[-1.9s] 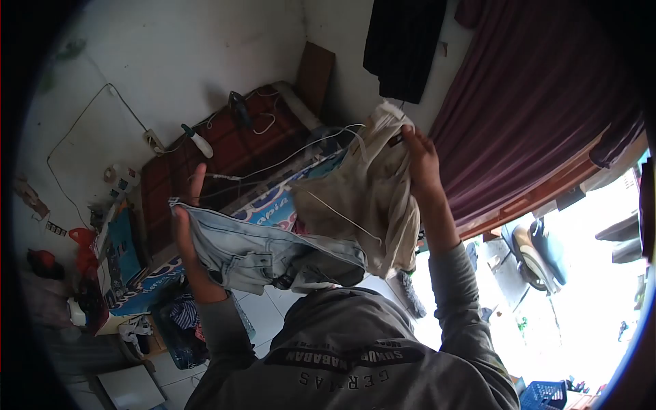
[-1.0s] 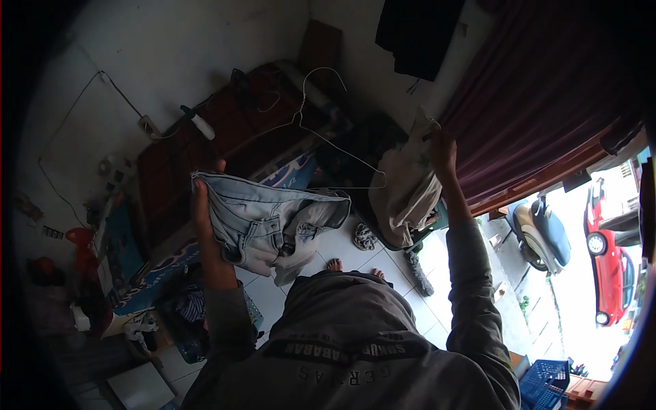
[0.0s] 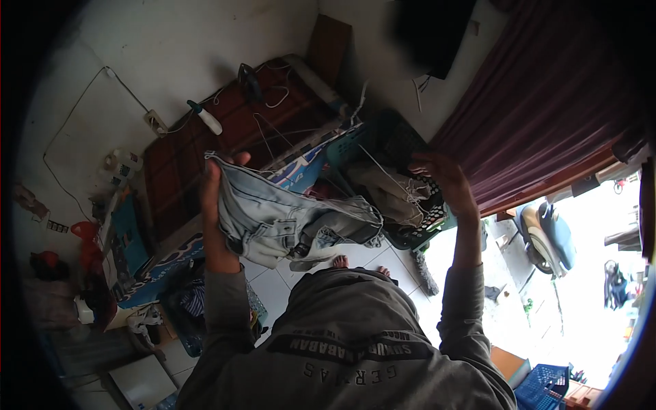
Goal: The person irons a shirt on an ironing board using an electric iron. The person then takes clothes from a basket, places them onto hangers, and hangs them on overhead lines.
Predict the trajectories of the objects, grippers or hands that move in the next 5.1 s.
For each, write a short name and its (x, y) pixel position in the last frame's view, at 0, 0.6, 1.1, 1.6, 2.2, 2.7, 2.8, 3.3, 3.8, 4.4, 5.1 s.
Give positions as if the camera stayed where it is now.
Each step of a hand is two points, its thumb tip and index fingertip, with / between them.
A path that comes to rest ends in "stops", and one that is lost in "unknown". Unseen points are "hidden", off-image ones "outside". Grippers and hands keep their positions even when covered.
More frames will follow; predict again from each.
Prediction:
light blue jeans: (287, 220) (273, 219) (286, 217) (312, 208) (459, 247) (543, 312) (547, 327) (570, 336) (607, 293) hidden hidden
dark wire hanger: (323, 159) (283, 140) (295, 136) (330, 135) (549, 221) (593, 307) (597, 314) (615, 320) (632, 268) hidden hidden
pale wire hanger: (275, 143) (232, 152) (251, 133) (307, 125) (539, 228) (616, 322) (609, 337) (608, 340) (633, 284) hidden hidden
left hand: (208, 163)/(230, 162) (173, 172)/(191, 162) (195, 167)/(211, 157) (236, 149)/(252, 145) (522, 218)/(515, 190) unknown
right hand: (424, 167)/(412, 157) (394, 209)/(388, 207) (405, 195)/(399, 192) (430, 185)/(411, 176) (572, 298)/(575, 286) (599, 369)/(600, 364) unknown

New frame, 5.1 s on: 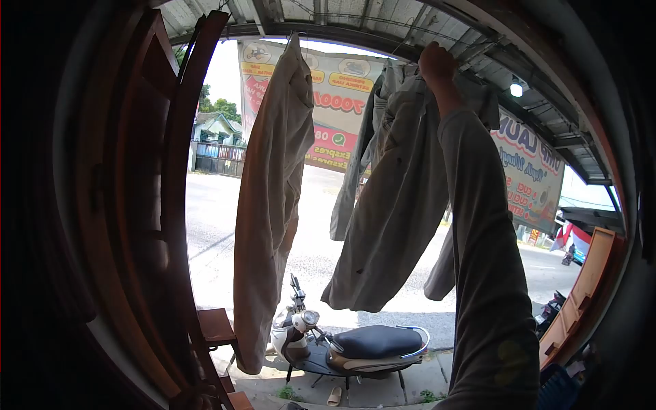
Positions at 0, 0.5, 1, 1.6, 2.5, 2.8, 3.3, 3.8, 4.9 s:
light blue jeans: (395, 184) (408, 189) (394, 208) (394, 208) (394, 208) (394, 208) (394, 208) hidden hidden
cream trousers: (272, 184) (272, 184) (272, 184) (274, 189) (263, 198) (263, 198) (263, 198) hidden hidden
left hand: (199, 396)/(210, 398) outside outside outside outside outside unknown
right hand: (427, 51)/(433, 52) (432, 61)/(436, 61) (379, 53)/(381, 54) (298, 91)/(295, 95) (338, 187)/(344, 168) (396, 256)/(434, 231) (375, 345)/(386, 325) unknown

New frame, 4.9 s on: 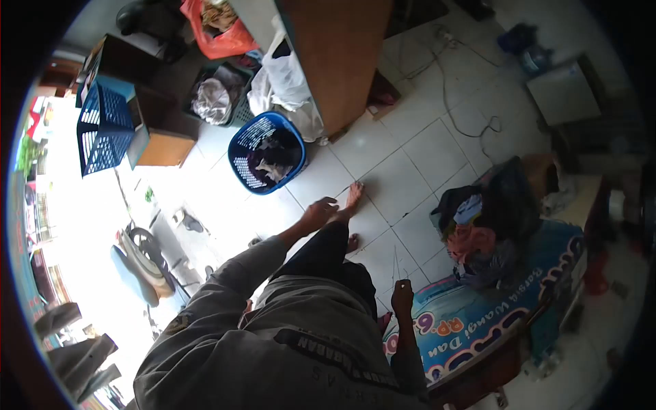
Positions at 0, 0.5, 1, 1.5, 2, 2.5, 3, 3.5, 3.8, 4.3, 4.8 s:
pale wire hanger: (398, 269) hidden hidden hidden hidden (239, 149) (357, 223) (465, 368) (540, 324) (631, 209) hidden
black shorts: (272, 154) (272, 154) (272, 154) (272, 154) (263, 156) (222, 148) (327, 243) (452, 344) (487, 324) (573, 140) (570, 81)
small purple garment: hidden hidden (262, 164) (286, 182) (285, 168) hidden hidden hidden hidden hidden hidden
left hand: (335, 208)/(335, 205) (273, 174)/(275, 172) (265, 172)/(262, 173) (275, 174)/(273, 171) (260, 164)/(260, 165) (219, 171)/(217, 164) (321, 217)/(339, 148) (478, 314)/(477, 310) (515, 327)/(525, 307) (617, 173)/(620, 162) (599, 91)/(597, 87)
right hand: (401, 280)/(401, 283) (365, 295)/(369, 295) (344, 308)/(346, 304) (340, 282)/(344, 281) (343, 296)/(343, 292) (277, 190)/(282, 192) (340, 267)/(364, 249) (459, 373)/(467, 369) (484, 356)/(488, 351) (629, 249)/(628, 236) (635, 158)/(634, 154)

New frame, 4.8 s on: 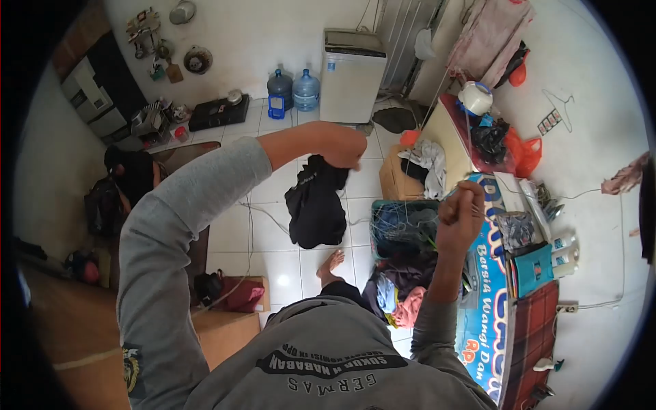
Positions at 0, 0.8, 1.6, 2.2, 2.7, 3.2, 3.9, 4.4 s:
pale wire hanger: (456, 143) (406, 50) (436, 70) (485, 61) (495, 52) (487, 59) (520, 51) (544, 60)
black shorts: (318, 203) (407, 80) (402, 58) (462, 59) (477, 70) (475, 63) (501, 78) (522, 89)
left hand: (350, 169)/(345, 158) (376, 79)/(377, 81) (421, 40)/(422, 45) (476, 45)/(476, 45) (490, 48)/(490, 52) (490, 37)/(488, 39) (510, 45)/(510, 46) (528, 47)/(527, 49)
right hand: (466, 193)/(461, 185) (416, 44)/(417, 54) (448, 69)/(445, 73) (497, 64)/(493, 63) (500, 61)/(496, 59) (490, 68)/(487, 70) (531, 48)/(527, 55) (551, 77)/(553, 81)

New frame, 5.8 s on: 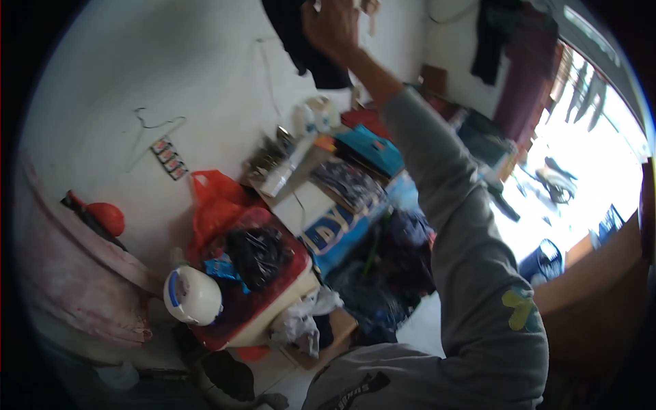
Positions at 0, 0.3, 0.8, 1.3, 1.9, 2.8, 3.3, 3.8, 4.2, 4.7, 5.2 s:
black shorts: (308, 41) (294, 65) stops
round blue laundry basket: (541, 262) (541, 262) (541, 262) (541, 262) (541, 262) (524, 252) (478, 272) (480, 285) stops
blue and white printed jersey: hidden hidden hidden hidden (556, 243) (556, 243) (556, 243) (556, 243) (470, 279) (522, 250) (582, 210)
left hand: (267, 382)/(271, 382) (235, 380)/(238, 382) (397, 342)/(393, 344) (473, 279)/(470, 282) (488, 209)/(486, 213) (474, 269)/(467, 271) (446, 326)/(435, 332) (452, 364)/(441, 367) (454, 385)/(453, 390) (482, 304)/(474, 304) (545, 260)/(540, 245)
right hand: (302, 3)/outside (379, 310)/(374, 297) (518, 357)/(515, 359) (543, 304)/(539, 306) (543, 260)/(538, 266) (519, 264)/(518, 268) (499, 283)/(502, 287) (486, 271)/(486, 271) (462, 285)/(464, 283) (530, 249)/(533, 255) (610, 164)/(617, 150)

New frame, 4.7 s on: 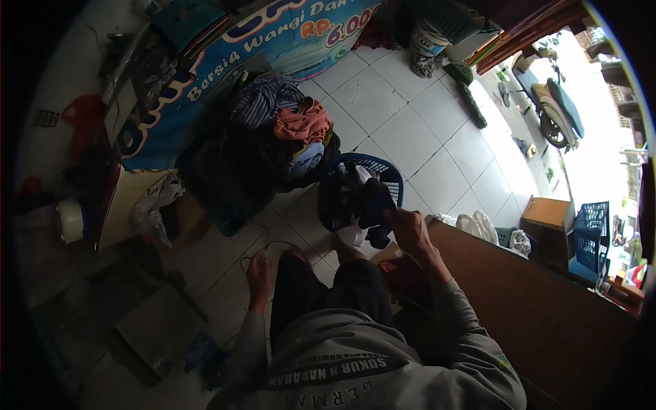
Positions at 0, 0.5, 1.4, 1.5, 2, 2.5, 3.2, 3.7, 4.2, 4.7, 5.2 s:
blue and white printed jersey: (369, 205) (494, 354) hidden outside (75, 364) hidden hidden hidden (126, 407) (112, 406) (114, 394)
left hand: (266, 260)/(264, 251) (357, 285)/(359, 245) (156, 368)/(135, 353) (90, 351)/(82, 330) unknown

